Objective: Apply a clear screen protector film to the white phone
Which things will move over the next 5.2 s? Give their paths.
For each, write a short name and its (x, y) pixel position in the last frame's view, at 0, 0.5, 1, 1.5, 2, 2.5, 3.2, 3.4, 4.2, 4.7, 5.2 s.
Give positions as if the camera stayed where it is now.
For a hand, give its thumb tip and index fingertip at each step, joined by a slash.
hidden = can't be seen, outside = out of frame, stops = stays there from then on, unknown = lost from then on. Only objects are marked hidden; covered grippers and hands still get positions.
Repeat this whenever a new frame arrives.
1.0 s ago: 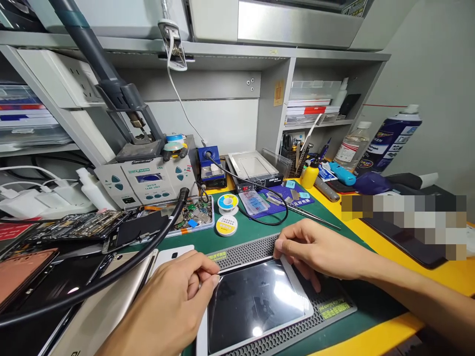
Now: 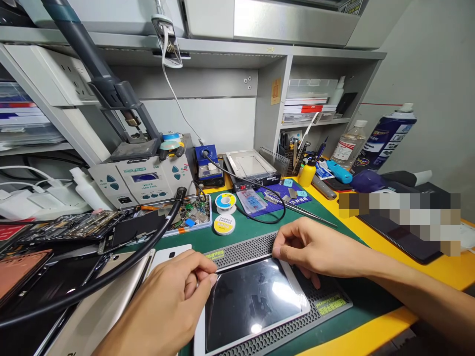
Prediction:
clear screen protector film: (251, 300) (248, 299) (249, 301) (245, 304) (229, 307) (239, 302) (231, 308) (219, 313) (215, 316) (245, 304) (228, 305)
black squeegee card with grey edge: hidden (323, 246) (324, 245) (297, 296) (246, 311) (283, 324) (262, 346) (226, 344) outside (276, 331) (280, 346)
left hand: (215, 270)/(214, 279) (217, 273)/(215, 282) (214, 273)/(214, 282) (206, 278)/(213, 287) (207, 276)/(212, 283) (207, 275)/(212, 281) (204, 278)/(213, 276) (203, 277)/(213, 275) (205, 278)/(212, 279) (206, 278)/(211, 279) (209, 274)/(213, 276)
right hand: (275, 252)/(282, 263) (293, 195)/(297, 203) (323, 253)/(328, 234) (286, 262)/(317, 268) (253, 285)/(264, 289) (282, 288)/(299, 302) (262, 297)/(275, 319) (239, 310)/(248, 337) (236, 320)/(256, 337) (268, 281)/(289, 297) (260, 327)/(261, 328)

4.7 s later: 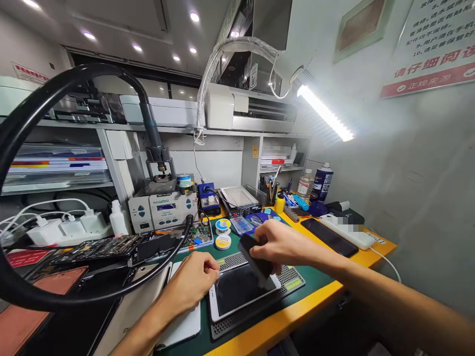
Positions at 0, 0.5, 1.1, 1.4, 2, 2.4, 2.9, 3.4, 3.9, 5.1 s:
clear screen protector film: (241, 288) (231, 292) (242, 286) (238, 288) (237, 284) (236, 284) (236, 282) (237, 283) (241, 285) (241, 285)
black squeegee card with grey edge: (256, 257) (259, 274) (261, 294) (255, 281) (238, 298) (235, 303) (230, 307) (224, 308) (230, 310) (270, 285)
left hand: (216, 272)/(217, 276) (217, 270)/(218, 277) (219, 273)/(220, 278) (219, 273)/(219, 279) (217, 273)/(218, 279) (216, 275)/(218, 280) (219, 274)/(219, 280) (220, 270)/(218, 279) (211, 267)/(214, 270) (213, 331)/(214, 282)
right hand: (254, 257)/(264, 261) (251, 290)/(252, 294) (285, 303)/(280, 307) (269, 284)/(267, 285) (251, 302)/(253, 300) (248, 305)/(250, 302) (244, 313)/(246, 309) (240, 326)/(244, 322) (242, 319)/(247, 315) (264, 276)/(275, 281)

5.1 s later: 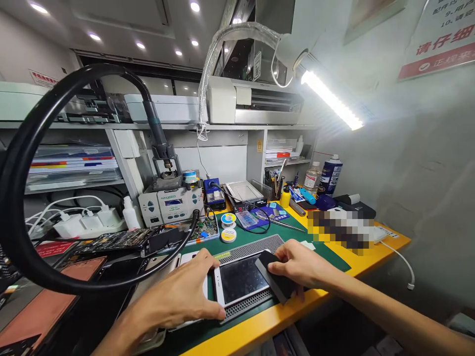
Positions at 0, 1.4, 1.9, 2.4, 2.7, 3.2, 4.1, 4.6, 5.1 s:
black squeegee card with grey edge: (274, 276) (301, 227) (277, 226) stops
small white wiping cloth: (308, 245) (308, 245) (303, 244) (269, 272) (274, 273) (282, 276) (225, 279) (228, 313) (300, 234)
left hand: (220, 316)/(220, 272) (210, 301)/(216, 272) unknown
right hand: (268, 268)/(279, 272) (297, 223)/(309, 230) (298, 246)/(296, 242) (268, 276)/(268, 285) (227, 304)/(226, 308) (285, 275)/(281, 285) (237, 280)/(243, 294) (241, 309)/(249, 324) (282, 248)/(277, 244)

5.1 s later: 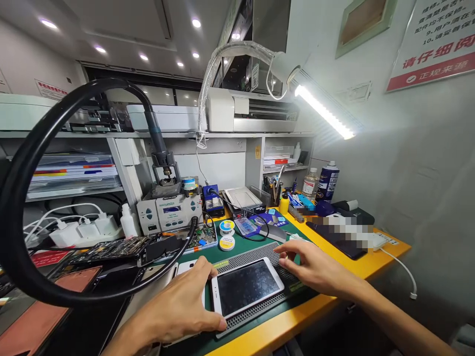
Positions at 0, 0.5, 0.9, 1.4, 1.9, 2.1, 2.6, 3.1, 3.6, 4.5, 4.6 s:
clear screen protector film: (246, 287) (246, 287) (246, 287) (246, 287) (246, 287) (246, 287) (244, 287) (244, 286) (247, 283) (272, 262) (273, 222)
right hand: (282, 256)/(277, 252) (273, 261)/(265, 263) (276, 263)/(266, 261) (276, 261)/(266, 259) (276, 261)/(267, 260) (274, 260)/(266, 262) (268, 261)/(263, 261) (265, 264)/(262, 263) (264, 264)/(262, 263) (283, 246)/(288, 256) (286, 220)/(291, 232)

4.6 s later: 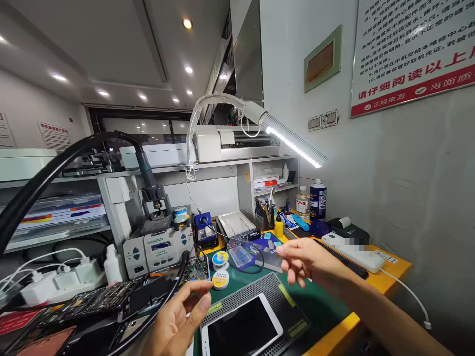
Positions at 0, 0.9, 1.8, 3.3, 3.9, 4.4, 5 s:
clear screen protector film: (251, 262) (241, 224) hidden (239, 225) (232, 225) (231, 226) (232, 269)
left hand: (208, 295)/(212, 288) (205, 293)/(203, 290) (207, 297)/(207, 297) (209, 299)/(209, 300) (209, 300)/(209, 303) (207, 298)/(207, 303) (202, 288)/(210, 285)
right hand: (275, 250)/(282, 262) (255, 220)/(259, 217) unknown

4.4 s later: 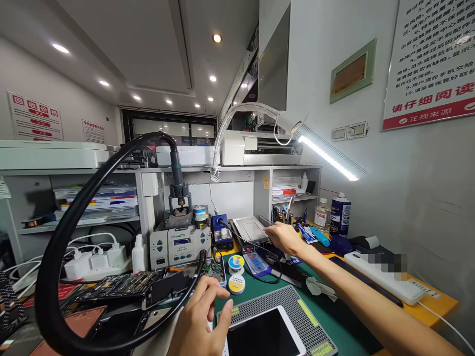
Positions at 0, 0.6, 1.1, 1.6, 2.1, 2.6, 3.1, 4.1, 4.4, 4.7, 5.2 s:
clear screen protector film: (251, 230) (260, 271) (254, 304) (260, 327) (260, 335) (261, 336) (261, 340) (265, 339) (265, 338) (263, 341) (261, 343)
left hand: (232, 299)/(230, 304) (230, 288)/(234, 286) (235, 299)/(233, 295) (236, 315)/(234, 325) (235, 329)/(226, 341) unknown
right hand: (266, 233)/(266, 228) (284, 261)/(282, 269) (279, 292)/(273, 288) (277, 304)/(278, 307) (278, 310)/(283, 309) (279, 309)/(283, 309) (279, 312)/(280, 307) (280, 319)/(286, 318) (280, 323)/(285, 316) (281, 321)/(283, 314) (280, 319)/(284, 315)

